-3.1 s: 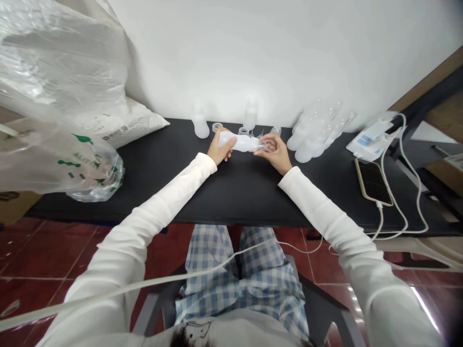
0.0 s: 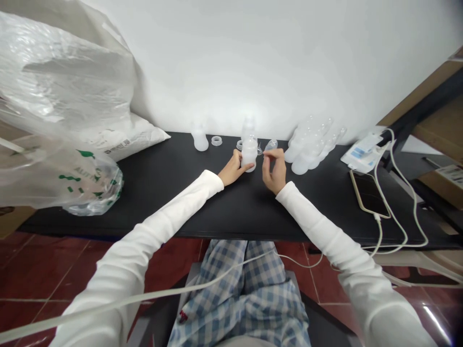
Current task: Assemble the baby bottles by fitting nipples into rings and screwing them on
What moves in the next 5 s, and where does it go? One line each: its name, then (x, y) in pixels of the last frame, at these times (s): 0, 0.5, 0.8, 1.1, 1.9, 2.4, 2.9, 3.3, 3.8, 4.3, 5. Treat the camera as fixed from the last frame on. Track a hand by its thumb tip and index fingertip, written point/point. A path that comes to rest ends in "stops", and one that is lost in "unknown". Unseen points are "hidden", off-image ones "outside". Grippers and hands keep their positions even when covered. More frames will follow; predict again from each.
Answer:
frosted baby bottle with nipple and clear cap: (249, 150) (283, 150) (291, 147) stops
translucent screw ring: (216, 141) (216, 141) (216, 141) (216, 141) (222, 144) (233, 149) (236, 152) (243, 157) stops
clear silicone nipple: hidden (249, 150) (249, 150) (249, 150) (249, 150) (248, 156) (242, 161) stops
left hand: (253, 165)/(245, 158) (278, 165)/(277, 153) (284, 166)/(284, 157) (277, 169)/(279, 159) (228, 154)/(226, 145) (234, 146)/(227, 148) (234, 143)/(234, 150) (244, 149)/(243, 152) (244, 160)/(244, 152) (245, 163)/(241, 154) (250, 161)/(239, 157)
right hand: (263, 159)/(260, 152) (284, 156)/(277, 161) (289, 155)/(282, 160) (287, 155)/(280, 161) (246, 158)/(242, 149) (248, 160)/(246, 149) (243, 160)/(238, 156) (245, 156)/(248, 153) (243, 159)/(247, 153) (242, 163)/(244, 157) (240, 161)/(246, 159)

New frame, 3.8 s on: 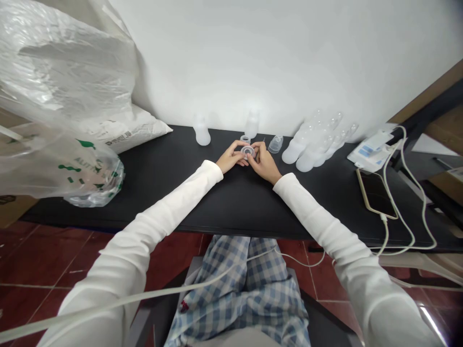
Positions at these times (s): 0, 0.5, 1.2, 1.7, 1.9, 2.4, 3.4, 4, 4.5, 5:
left hand: (248, 155)/(247, 147) (249, 159)/(244, 150) (253, 157)/(243, 152) (253, 154)/(244, 150) (253, 154)/(243, 150) (251, 153)/(243, 151) (252, 151)/(244, 151) (251, 153)/(244, 153) stops

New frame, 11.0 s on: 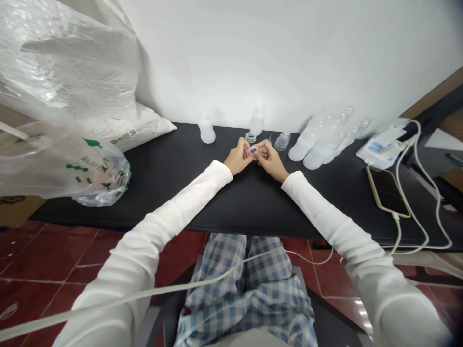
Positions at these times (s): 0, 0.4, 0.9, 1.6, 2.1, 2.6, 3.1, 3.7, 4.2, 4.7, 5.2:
frosted baby bottle body: (207, 128) (207, 128) (207, 128) (207, 128) (206, 125) (240, 140) (242, 146) (233, 148) (235, 150) stops
translucent screw ring: (254, 150) (255, 150) (255, 148) (251, 147) (253, 145) (259, 141) (259, 144) (250, 149) (252, 154) (251, 151) (251, 159)
clear silicone nipple: (254, 152) (255, 154) (254, 152) (252, 150) (257, 147) (266, 142) (266, 144) (257, 150) (258, 156) (257, 153) (256, 161)
left hand: (255, 156)/(247, 150) (253, 156)/(248, 150) (253, 151)/(248, 147) (232, 141)/(230, 131) (214, 129)/(189, 115) (235, 147)/(235, 132) (241, 155)/(242, 137) (227, 133)/(230, 142) (230, 135)/(233, 144) (229, 133)/(233, 142) (232, 135)/(235, 146)
right hand: (252, 151)/(254, 149) (252, 150)/(255, 150) (253, 149)/(256, 146) (252, 148)/(258, 145) (253, 147)/(258, 143) (262, 146)/(261, 137) (262, 148)/(261, 140) (254, 155)/(253, 149) (256, 151)/(259, 165) (250, 159)/(249, 146) (253, 152)/(252, 158)

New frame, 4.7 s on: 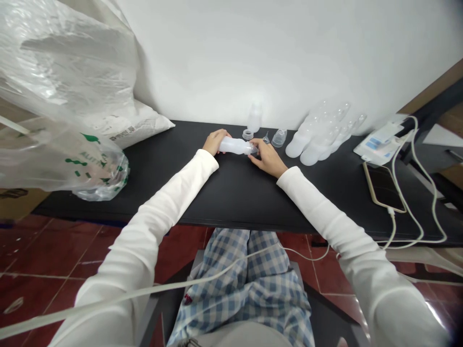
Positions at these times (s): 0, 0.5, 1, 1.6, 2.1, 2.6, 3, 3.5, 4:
frosted baby bottle body: (232, 146) (233, 149) (233, 145) (237, 144) (234, 143) (237, 144) (237, 142) (224, 130) (225, 132)
translucent screw ring: (248, 147) (248, 155) (248, 149) (255, 145) (250, 146) (254, 147) (254, 145) (238, 126) (240, 128)
clear silicone nipple: (254, 149) (253, 157) (254, 151) (260, 145) (256, 148) (260, 148) (260, 147) (244, 124) (246, 127)
left hand: (226, 130)/(230, 139) (229, 131)/(232, 143) (227, 127)/(231, 140) (241, 148)/(236, 138) (234, 132)/(230, 139) (237, 141)/(234, 138) (237, 139)/(234, 135) (214, 119)/(215, 129) (217, 120)/(217, 130)
right hand: (247, 156)/(246, 142) (250, 148)/(249, 154) (245, 155)/(247, 146) (256, 139)/(257, 149) (246, 154)/(250, 142) (249, 151)/(251, 144) (250, 150)/(251, 141) (265, 138)/(265, 128) (273, 134)/(270, 128)

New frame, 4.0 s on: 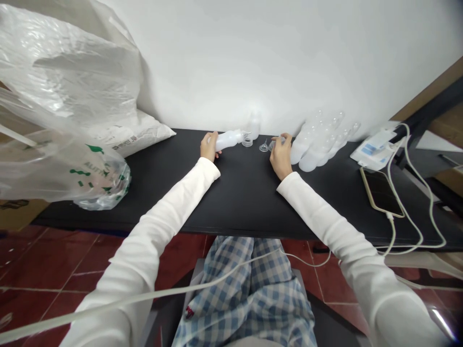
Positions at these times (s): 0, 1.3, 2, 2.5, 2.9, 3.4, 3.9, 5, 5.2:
frosted baby bottle body: (226, 140) (231, 151) (246, 155) (237, 155) (237, 155) (246, 158) (241, 153) stops
translucent screw ring: (239, 136) (245, 151) (261, 157) (251, 156) (253, 161) (262, 159) (255, 154) (255, 155) (252, 158)
clear silicone nipple: (246, 135) (252, 152) (255, 155) (258, 158) (260, 163) (261, 160) (262, 156) (262, 157) (259, 161)
clear dome bottle cap: (276, 144) (255, 152) (267, 157) (261, 158) (262, 163) (268, 160) (264, 156) (264, 157) (261, 162)
left hand: (217, 129)/(217, 138) (227, 132)/(228, 145) (244, 148)/(239, 150) (233, 136)/(231, 150) (227, 138)/(232, 147) (248, 162)/(243, 150) (236, 136)/(236, 148) stops
right hand: (272, 142)/(269, 136) (251, 159)/(248, 153) (267, 141)/(267, 159) (251, 164)/(252, 150) (252, 167)/(254, 158) (264, 141)/(268, 159) (254, 161)/(257, 148) (250, 162)/(255, 149) (247, 167)/(251, 152)

